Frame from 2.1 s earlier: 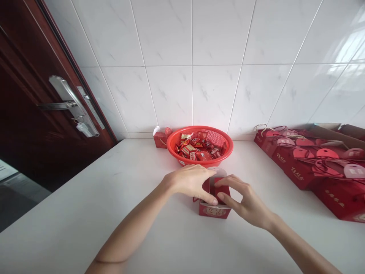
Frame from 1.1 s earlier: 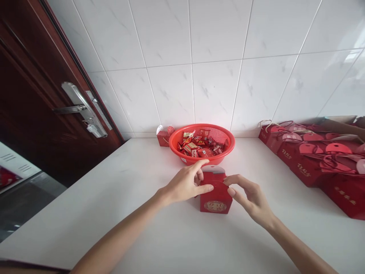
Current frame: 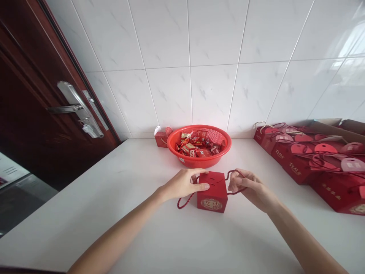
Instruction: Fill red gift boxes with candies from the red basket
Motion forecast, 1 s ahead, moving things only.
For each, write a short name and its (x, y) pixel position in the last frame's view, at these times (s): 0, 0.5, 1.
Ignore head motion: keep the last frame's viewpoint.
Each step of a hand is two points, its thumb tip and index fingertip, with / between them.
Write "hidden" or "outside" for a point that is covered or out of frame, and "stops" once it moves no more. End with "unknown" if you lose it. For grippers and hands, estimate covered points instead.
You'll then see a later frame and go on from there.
left hand: (211, 186)/(209, 172) (210, 186)/(210, 176) (209, 171)/(211, 164)
right hand: (234, 178)/(235, 186) (220, 174)/(220, 178) (213, 185)/(218, 185)

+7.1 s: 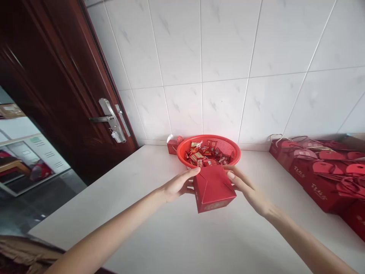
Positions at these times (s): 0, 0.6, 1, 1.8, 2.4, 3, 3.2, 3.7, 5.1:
red gift box with gold emblem: (214, 188) (189, 192) (195, 194) (207, 197) (213, 199) (216, 202) (216, 200) (214, 196) (210, 196)
left hand: (201, 167)/(208, 175) (192, 188)/(196, 177) unknown
right hand: (227, 170)/(218, 168) (216, 184)/(213, 183) (207, 189)/(206, 190) (214, 193)/(208, 182) (211, 197)/(208, 211) (214, 204)/(210, 200) (218, 198)/(211, 196) (221, 189)/(214, 190) (219, 192)/(219, 185)

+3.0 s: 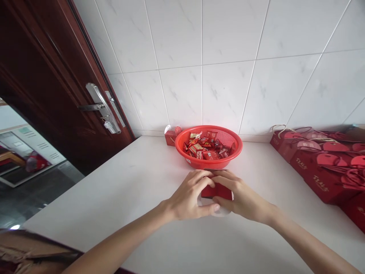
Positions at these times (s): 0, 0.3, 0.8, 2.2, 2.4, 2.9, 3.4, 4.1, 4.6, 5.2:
red gift box with gold emblem: (216, 194) (216, 193) (214, 189) (209, 188) (207, 188) (204, 193) (203, 191) stops
left hand: (218, 207)/(215, 190) (219, 208)/(219, 180) (225, 204)/(226, 171) (194, 179)/(203, 168) (210, 197)/(204, 165) (209, 209)/(198, 175) (211, 202)/(194, 178) (196, 160)/(202, 151) unknown
right hand: (215, 197)/(211, 193) (218, 191)/(211, 189) (222, 182)/(215, 182) (220, 185)/(220, 177) (218, 197)/(215, 175) (218, 205)/(210, 174) (215, 198)/(208, 171) (221, 130)/(221, 132) (208, 136)/(209, 136) (211, 139)/(211, 139)

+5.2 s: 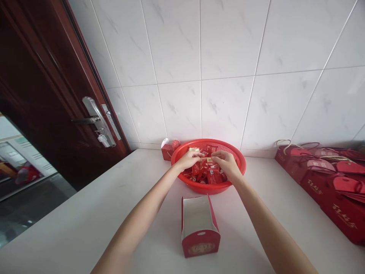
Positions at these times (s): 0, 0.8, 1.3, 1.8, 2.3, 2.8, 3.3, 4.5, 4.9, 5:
bunch of red and gold candy packets: (211, 161) (208, 163) (208, 162) (208, 162) (208, 161) (208, 161) (207, 163) (216, 156) stops
left hand: (201, 159)/(206, 157) (194, 171)/(198, 171) (197, 178)/(195, 177) (200, 184)/(196, 178) (199, 186)/(201, 181) (210, 172)/(203, 172) (209, 156)/(204, 162) (208, 182)/(209, 178) (208, 174)/(212, 171) (210, 169)/(212, 168)
right hand: (212, 158)/(211, 157) (213, 158)/(212, 157) (213, 158)/(212, 157) (213, 158)/(212, 157) (212, 158)/(212, 157) (212, 159)/(212, 158) (204, 166)/(205, 163) (215, 155)/(218, 152) (217, 154)/(220, 153) (218, 153)/(222, 153)

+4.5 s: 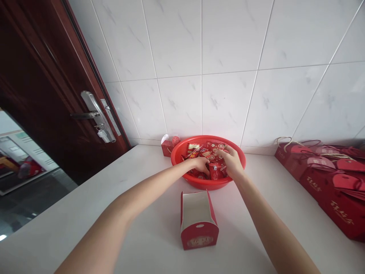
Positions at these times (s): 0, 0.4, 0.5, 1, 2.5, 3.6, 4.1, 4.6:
left hand: (208, 177)/(209, 173) (208, 170)/(211, 167) (209, 165)/(211, 164) (204, 152)/(202, 152) (209, 156)/(210, 153) (193, 162)/(192, 157) (199, 154)/(201, 153) (191, 151)/(195, 143)

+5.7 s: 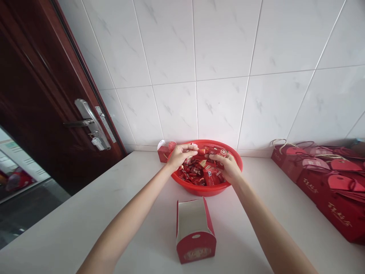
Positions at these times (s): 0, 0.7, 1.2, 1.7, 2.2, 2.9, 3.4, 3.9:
red and yellow candy packet: hidden (198, 152) (196, 156) (189, 172) stops
left hand: (198, 152)/(197, 150) (197, 148)/(194, 140) (199, 150)/(199, 148) (188, 160)/(188, 162) (195, 161)/(193, 161) (204, 152)/(202, 147) (203, 152)/(202, 150) (200, 154)/(200, 152)

